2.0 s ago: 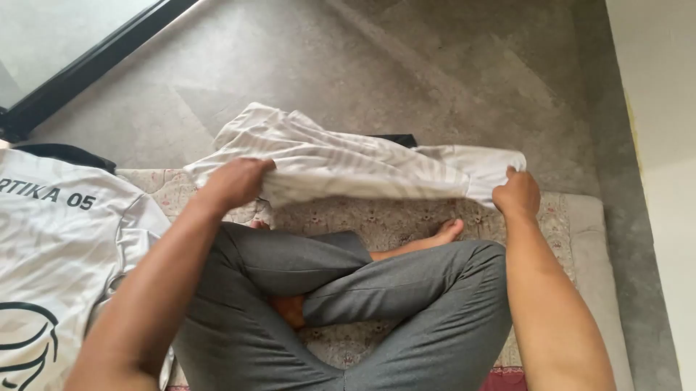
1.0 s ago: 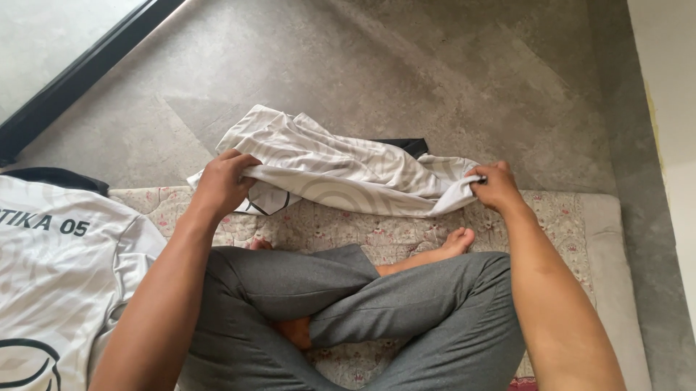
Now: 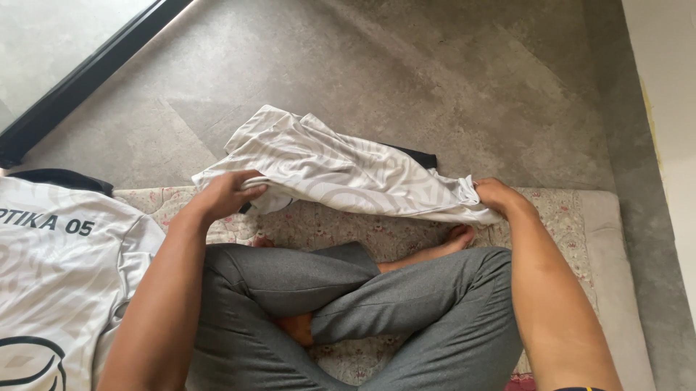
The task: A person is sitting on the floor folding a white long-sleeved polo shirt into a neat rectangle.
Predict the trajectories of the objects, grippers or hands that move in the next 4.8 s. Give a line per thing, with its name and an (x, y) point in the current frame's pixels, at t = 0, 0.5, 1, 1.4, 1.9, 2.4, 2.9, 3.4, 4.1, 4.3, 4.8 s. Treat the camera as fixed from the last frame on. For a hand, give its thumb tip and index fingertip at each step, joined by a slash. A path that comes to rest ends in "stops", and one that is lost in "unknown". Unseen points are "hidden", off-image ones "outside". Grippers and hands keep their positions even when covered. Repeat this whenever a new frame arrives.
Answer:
white patterned polo shirt with black collar: (348, 176) (354, 188) (343, 191) (340, 174) (350, 159) (350, 161) (353, 159) (353, 141) (354, 142) (368, 150) (365, 152)
left hand: (265, 192)/(267, 186) (257, 199)/(258, 201) (261, 204)/(260, 191) (248, 148)/(233, 144) (260, 190)/(227, 156) (256, 166)/(234, 133) (274, 191)/(279, 176) (275, 179)/(268, 150) (252, 153)/(248, 150) (253, 152)/(256, 137) (284, 190)/(290, 172)
right hand: (469, 193)/(464, 190) (491, 179)/(474, 204) (473, 228)/(461, 188) (446, 153)/(465, 120) (404, 202)/(402, 175) (425, 177)/(423, 171) (386, 214)/(385, 193) (384, 187)/(393, 170) (466, 130)/(473, 116) (496, 133)/(511, 117) (363, 211)/(363, 183)

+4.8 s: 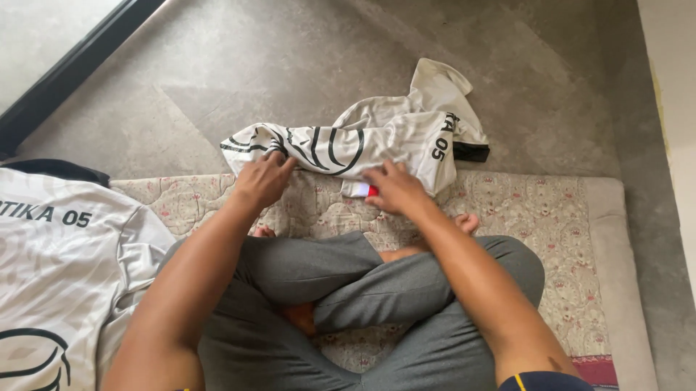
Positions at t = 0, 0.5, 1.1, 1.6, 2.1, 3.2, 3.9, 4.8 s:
white patterned polo shirt with black collar: (364, 141) (364, 144) (369, 157) (370, 141) (372, 157) (368, 167) stops
left hand: (282, 182)/(288, 163) (264, 175)/(261, 153) (271, 172)/(268, 160) (260, 183)/(260, 170) (247, 214)/(251, 199) (291, 156)/(280, 129) (245, 117)/(237, 106) (318, 154)/(304, 120)
right hand: (363, 202)/(362, 174) (431, 168)/(413, 162) (431, 207)/(430, 180) (442, 204)/(439, 187) (459, 209)/(452, 200) (449, 165)/(457, 139) (448, 157)/(451, 146) (477, 155)/(485, 165)

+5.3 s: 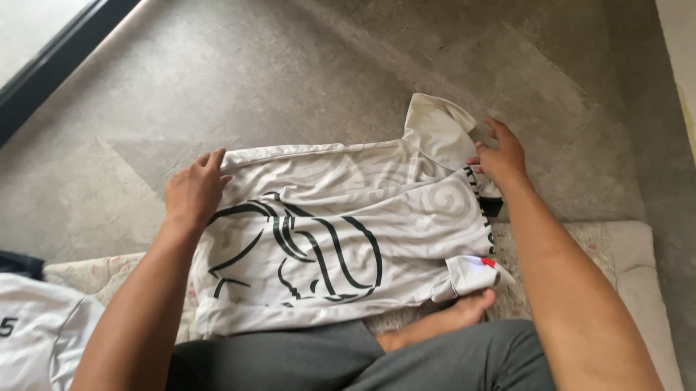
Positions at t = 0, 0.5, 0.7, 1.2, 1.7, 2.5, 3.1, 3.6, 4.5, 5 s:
white patterned polo shirt with black collar: (348, 226) (346, 204) (345, 201) (348, 203) (348, 212) (356, 213) (355, 209) (352, 206) (347, 206) (340, 190)
left hand: (226, 179)/(223, 151) (197, 114)/(192, 101) (252, 161)/(225, 116) (239, 230)/(222, 179) (273, 317)/(273, 285) (213, 297)/(228, 272) (196, 259)/(192, 243) (199, 236)/(198, 230) (179, 231)/(173, 225) (197, 267)/(170, 234)
right hand: (483, 145)/(490, 123) (491, 103)/(492, 96) (440, 132)/(456, 99) (443, 209)/(449, 170) (423, 322)/(417, 282) (477, 271)/(475, 255) (517, 237)/(513, 237) (491, 231)/(522, 203) (507, 214)/(510, 184) (452, 239)/(490, 201)

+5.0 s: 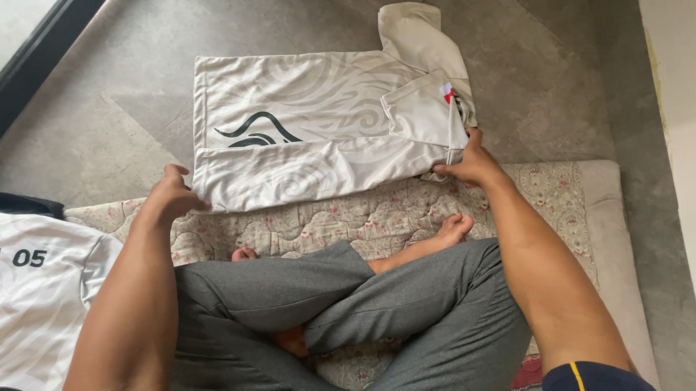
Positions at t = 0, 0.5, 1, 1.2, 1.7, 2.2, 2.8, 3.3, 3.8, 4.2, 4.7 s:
left hand: (208, 204)/(183, 177) (188, 188)/(170, 165) (197, 193)/(175, 171) (190, 194)/(171, 173) (190, 193)/(173, 181) (200, 190)/(191, 190) (191, 195)/(191, 205) (190, 196)/(183, 196) (206, 183)/(194, 181) (204, 187)/(207, 171) (199, 196)/(182, 175)
right hand: (433, 167)/(467, 133) (493, 159)/(493, 136) (493, 136)/(486, 131) (488, 135)/(491, 136) (502, 156)/(501, 144) (477, 172)/(475, 144) (478, 167)/(480, 168) (476, 167)/(481, 168) (476, 153)/(481, 159) (484, 169)/(470, 160) (474, 174)/(487, 155)

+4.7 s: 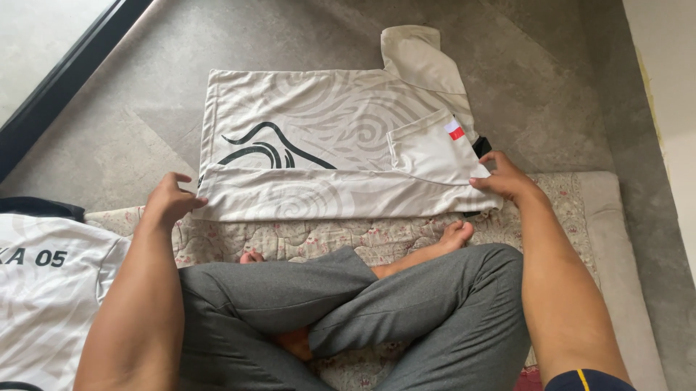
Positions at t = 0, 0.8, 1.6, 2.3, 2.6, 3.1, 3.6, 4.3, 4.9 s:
white patterned polo shirt with black collar: (341, 143) (339, 144) (344, 150) (345, 147) (347, 148) (346, 150) (349, 150) (353, 158) (382, 141)
left hand: (203, 202)/(187, 182) (196, 217)/(188, 207) (198, 227)/(197, 221) (188, 211)/(188, 210) (206, 219)/(202, 215) (202, 216)/(204, 210) (218, 211)/(206, 211) (341, 185)/(347, 153) (511, 169)/(509, 167)
right hand: (468, 180)/(480, 162) (487, 199)/(490, 182) (516, 196)/(503, 183) (512, 187)/(508, 174) (513, 189)/(513, 179) (512, 180)/(516, 164) (517, 172)/(510, 177) (513, 184)/(516, 184) (532, 185)/(531, 184)

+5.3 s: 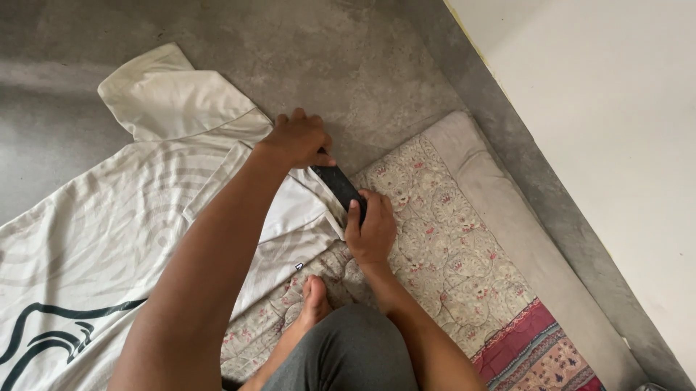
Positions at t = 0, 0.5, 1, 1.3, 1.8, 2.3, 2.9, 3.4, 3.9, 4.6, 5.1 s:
white patterned polo shirt with black collar: (133, 248) (137, 245) (142, 267) (145, 278) (126, 269) (105, 283) (94, 286) (97, 285) (103, 276) (127, 264) (114, 270)
left hand: (332, 162)/(322, 154) (309, 145)/(310, 138) (235, 203)/(233, 164) outside/(8, 347) outside outside outside outside outside outside outside
right hand: (356, 200)/(360, 193) (358, 206)/(358, 195) (351, 214)/(358, 194) (347, 228)/(339, 221) (303, 195)/(294, 175) (271, 224)/(273, 190) (280, 220)/(299, 198) (297, 207)/(297, 204) (325, 237)/(324, 211) (348, 216)/(345, 202) (345, 222)/(338, 214)

